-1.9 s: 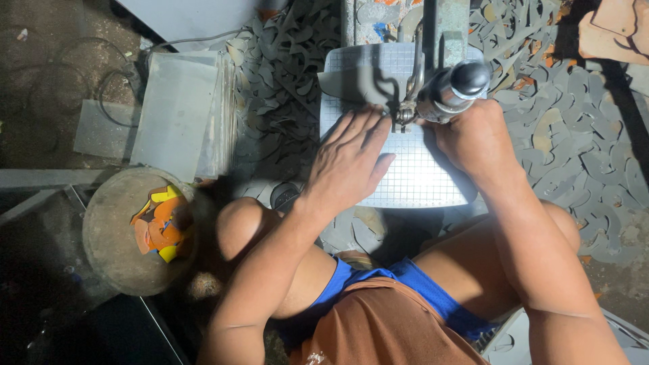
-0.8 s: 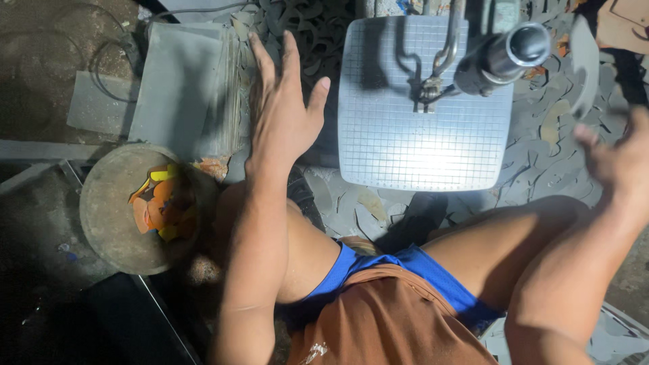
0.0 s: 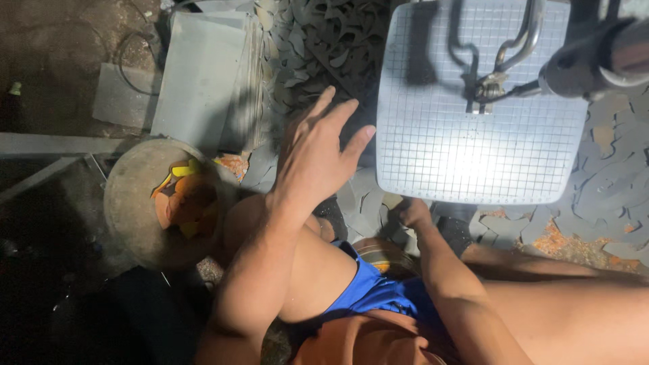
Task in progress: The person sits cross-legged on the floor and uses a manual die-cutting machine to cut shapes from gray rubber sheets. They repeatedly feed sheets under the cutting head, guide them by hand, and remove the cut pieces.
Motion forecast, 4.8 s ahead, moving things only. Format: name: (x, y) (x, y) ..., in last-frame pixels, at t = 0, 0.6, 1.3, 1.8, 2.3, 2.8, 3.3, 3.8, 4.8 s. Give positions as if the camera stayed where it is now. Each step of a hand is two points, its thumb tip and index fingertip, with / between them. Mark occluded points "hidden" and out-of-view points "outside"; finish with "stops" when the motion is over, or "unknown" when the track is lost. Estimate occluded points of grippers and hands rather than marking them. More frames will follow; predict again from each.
gray rubber piece: hidden (468, 169) (480, 139) (477, 135) (479, 133) (483, 131) (491, 132) (493, 127) (490, 134)
left hand: (369, 129)/(352, 101) (446, 162)/(450, 142) (444, 145)/(455, 117) (438, 140)/(451, 112) (447, 144)/(452, 115) (454, 151)/(453, 120) (473, 162)/(469, 134) (489, 155)/(482, 128) (470, 177)/(474, 151)
right hand: (394, 205)/(403, 191) (506, 204)/(481, 173) (504, 176)/(517, 155) (506, 164)/(518, 144) (517, 151)/(528, 136) (530, 134)/(540, 121) (549, 104)/(558, 92) (553, 84)/(564, 80) (511, 142)/(526, 112)

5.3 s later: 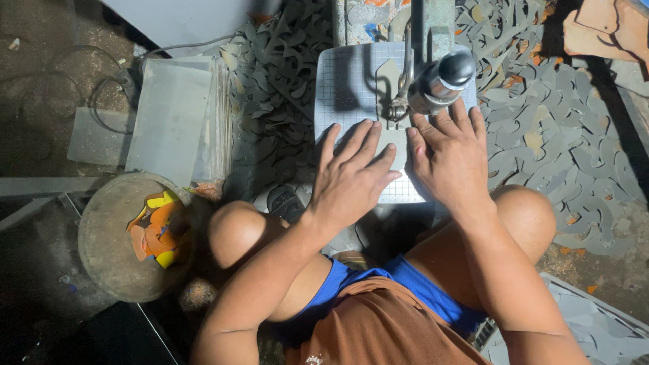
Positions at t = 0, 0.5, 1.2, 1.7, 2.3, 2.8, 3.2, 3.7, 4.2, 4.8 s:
gray rubber piece: (393, 135) (394, 128) (390, 114) (385, 113) (379, 109) (374, 105) (365, 97) (357, 94) (353, 92) (349, 83)
left hand: (397, 177)/(392, 149) (409, 172)/(399, 145) (410, 167)/(400, 134) (384, 169)/(380, 133) (382, 162)/(380, 128) (379, 161)/(379, 128) (377, 158)/(377, 125) (376, 154)/(374, 120) (375, 150)/(372, 119) (374, 142)/(372, 111)
right hand: (413, 134)/(416, 113) (414, 127)/(414, 118) (416, 147)/(419, 134) (394, 162)/(412, 150) (401, 154)/(413, 140) (404, 146)/(413, 135) (406, 135)/(419, 130) (406, 127)/(411, 113) (406, 124)/(409, 108) (421, 107)/(418, 104)

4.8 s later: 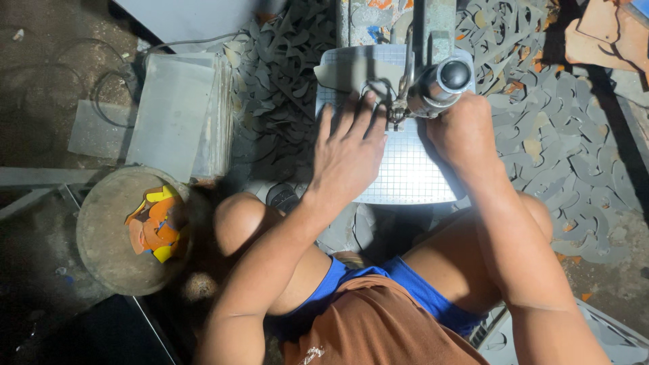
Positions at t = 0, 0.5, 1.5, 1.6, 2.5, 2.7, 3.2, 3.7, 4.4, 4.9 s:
gray rubber piece: (359, 78) (372, 102) hidden hidden hidden hidden hidden hidden hidden hidden
gray rubber piece: hidden hidden hidden hidden (371, 159) (371, 155) (436, 163) (408, 158) (398, 141) (394, 136)
left hand: (382, 137)/(380, 106) (348, 103)/(370, 91) (276, 94)/(259, 73) (277, 95)/(261, 79) (344, 180)/(348, 145) (346, 171)/(353, 136) (352, 144)/(351, 127) (382, 204)/(376, 168) (375, 168)/(376, 143) (372, 158)/(374, 136)
right hand: (429, 105)/(426, 101) (499, 99)/(524, 82) (349, 244)/(363, 232) (344, 241)/(346, 220) (414, 187)/(406, 163) (402, 187)/(405, 158) (485, 186)/(490, 169) (416, 200)/(419, 188) (413, 167)/(424, 130) (413, 157)/(424, 125)

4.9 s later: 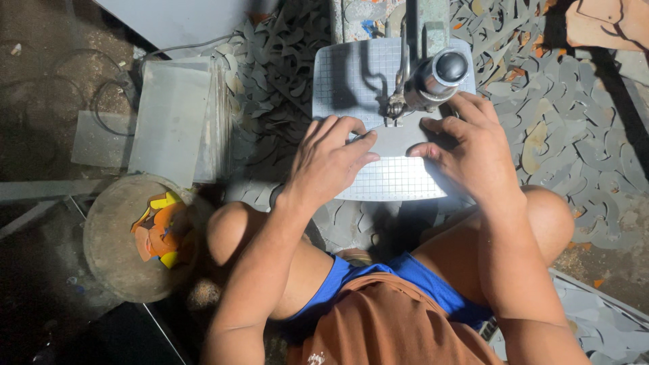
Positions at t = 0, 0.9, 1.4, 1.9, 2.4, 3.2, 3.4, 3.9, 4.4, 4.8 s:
gray rubber piece: (396, 137) (392, 131) (390, 129) (389, 123) (400, 131) (404, 136) (402, 136) (397, 135) (392, 132) (389, 130)
left hand: (375, 160)/(375, 137) (364, 142)/(366, 125) (358, 128)/(360, 112) (361, 110)/(357, 94) (391, 163)/(371, 131) (399, 157)/(371, 120) (398, 152)/(369, 112) (385, 139)/(371, 100) (377, 129)/(372, 94) (377, 120)/(375, 81)
right hand: (416, 157)/(426, 124) (403, 154)/(426, 127) (392, 152)/(428, 134) (383, 141)/(424, 125) (434, 167)/(435, 146) (427, 174)/(428, 154) (418, 175)/(422, 156) (396, 175)/(409, 158) (380, 166)/(397, 150) (376, 161)/(394, 145)

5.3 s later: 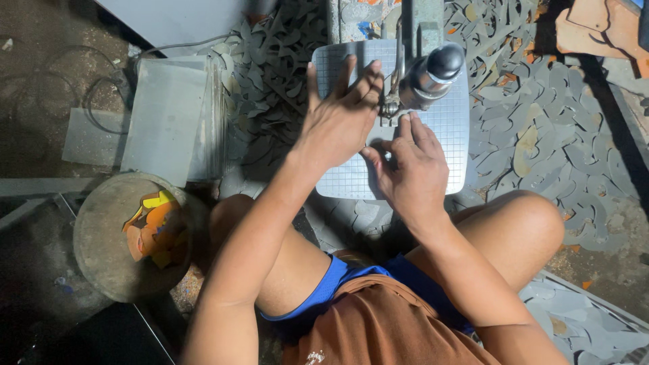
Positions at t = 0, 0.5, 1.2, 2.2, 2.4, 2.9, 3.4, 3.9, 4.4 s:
gray rubber piece: (383, 130) (388, 130) (389, 123) (384, 112) (383, 111) (383, 103) (379, 93) (538, 85) hidden
left hand: (370, 111)/(377, 79) (390, 157)/(368, 130) (385, 142)/(369, 115) (378, 129)/(372, 108) (377, 126)/(373, 102) (375, 121)/(381, 106) (363, 105)/(380, 99) (332, 95)/(328, 76) (297, 106)/(290, 99)
right hand: (366, 153)/(383, 142) (409, 150)/(407, 122) (408, 142)/(407, 115) (408, 133)/(411, 111) (407, 131)/(410, 110) (408, 126)/(410, 108) (434, 112)/(427, 88) (542, 124)/(589, 92) (313, 218)/(328, 215)

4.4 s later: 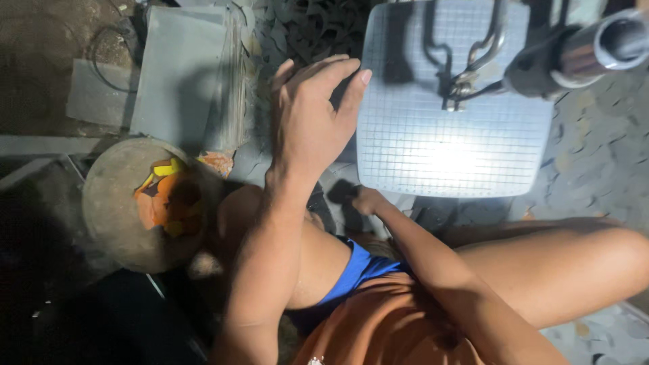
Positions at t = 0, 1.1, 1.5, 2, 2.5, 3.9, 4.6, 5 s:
gray rubber piece: hidden hidden (420, 260) (468, 152) (459, 123) (465, 116) (472, 112) (474, 107)
left hand: (366, 74)/(355, 65) (337, 85)/(330, 78) (349, 91)/(341, 80) (423, 194)/(426, 163) (412, 123)/(427, 107) (435, 139)/(440, 117) (454, 144)/(458, 121) (466, 146)/(467, 115)
right hand: (340, 196)/(355, 193) (332, 196)/(337, 173) (481, 284)/(462, 282) (462, 208)/(460, 190) (479, 156)/(492, 137) (506, 114)/(534, 97) (530, 70)/(548, 57) (544, 60)/(561, 53)

